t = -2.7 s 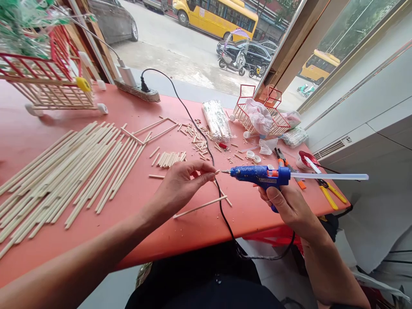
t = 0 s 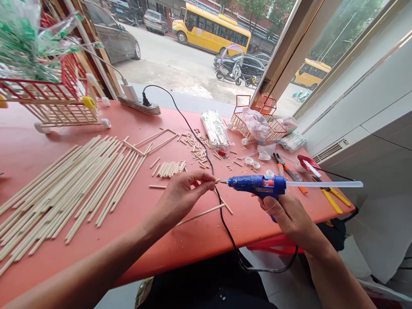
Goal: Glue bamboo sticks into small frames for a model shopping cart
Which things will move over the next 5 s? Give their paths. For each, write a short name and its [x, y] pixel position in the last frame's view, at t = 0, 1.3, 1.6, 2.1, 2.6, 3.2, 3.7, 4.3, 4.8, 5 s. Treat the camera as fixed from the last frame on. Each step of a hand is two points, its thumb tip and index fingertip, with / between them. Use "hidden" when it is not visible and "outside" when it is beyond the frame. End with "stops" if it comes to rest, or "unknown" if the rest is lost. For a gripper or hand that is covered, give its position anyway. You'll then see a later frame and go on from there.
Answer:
right hand: [263, 196]/[256, 208] [262, 190]/[259, 204] [263, 188]/[263, 205] [263, 194]/[259, 206] [268, 193]/[252, 201] [264, 195]/[252, 200] [263, 194]/[255, 203] [264, 195]/[255, 203] [264, 197]/[258, 207] [264, 198]/[256, 206]

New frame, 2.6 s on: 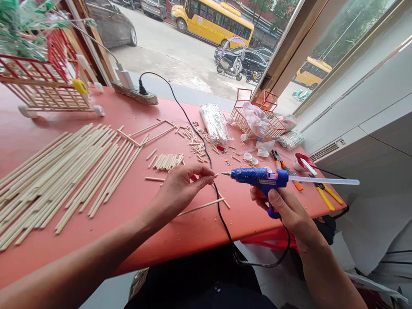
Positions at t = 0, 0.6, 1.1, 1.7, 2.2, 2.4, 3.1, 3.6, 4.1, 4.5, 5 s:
right hand: [266, 189]/[250, 196] [263, 190]/[250, 195] [262, 189]/[252, 198] [263, 190]/[253, 198] [263, 192]/[255, 202] [263, 193]/[254, 201] [263, 195]/[257, 205] [262, 192]/[257, 204] [263, 191]/[256, 201] [265, 194]/[258, 204] [263, 194]/[262, 206]

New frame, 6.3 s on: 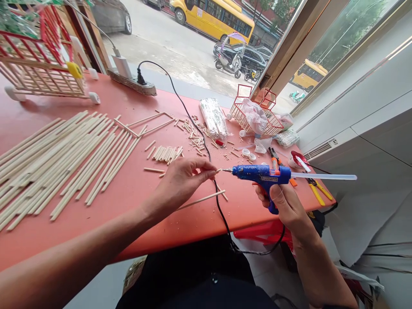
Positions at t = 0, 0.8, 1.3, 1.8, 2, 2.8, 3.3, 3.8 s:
blue hot glue gun: [264, 175] [266, 176] [268, 175] [266, 175] [266, 175] [266, 177] [266, 178] [258, 187]
right hand: [269, 184]/[259, 199] [269, 185]/[260, 196] [273, 182]/[259, 192] [269, 184]/[257, 192] [270, 185]/[258, 193] [270, 187]/[258, 198] [270, 188]/[257, 194] [255, 199]/[249, 185]

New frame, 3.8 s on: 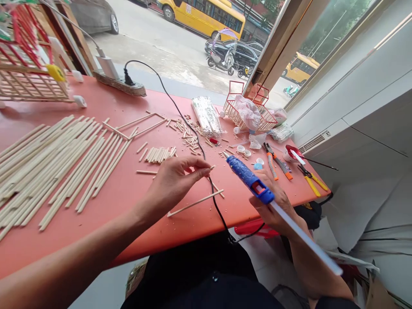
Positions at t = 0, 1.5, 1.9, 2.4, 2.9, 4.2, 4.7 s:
blue hot glue gun: [252, 182] [282, 169] stops
U-shaped bamboo stick frame: [196, 203] [197, 197] [200, 197] [205, 191] [206, 194] stops
short bamboo stick: [218, 190] [222, 174] [223, 165] [216, 154] [216, 155] stops
left hand: [212, 169]/[212, 171] [207, 164]/[205, 163] [209, 163]/[206, 164] [204, 162]/[201, 163] [207, 164]/[203, 165] [209, 163]/[206, 164] [210, 163]/[206, 159]
right hand: [250, 194]/[243, 181] [227, 181]/[226, 180] [227, 169]/[225, 171] [218, 159]/[217, 163] [219, 161]/[220, 168] stops

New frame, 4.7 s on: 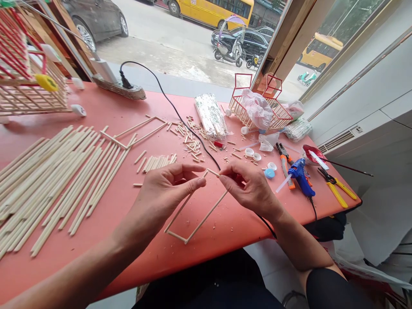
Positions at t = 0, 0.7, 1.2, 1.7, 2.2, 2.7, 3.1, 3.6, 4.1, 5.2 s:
left hand: [211, 177]/[207, 171] [210, 177]/[206, 169] [211, 177]/[207, 168] [212, 178]/[207, 170] [210, 178]/[207, 169] [212, 177]/[203, 162] [212, 180]/[209, 177] [211, 180]/[209, 177] [210, 178]/[208, 177] [212, 178]/[209, 190]

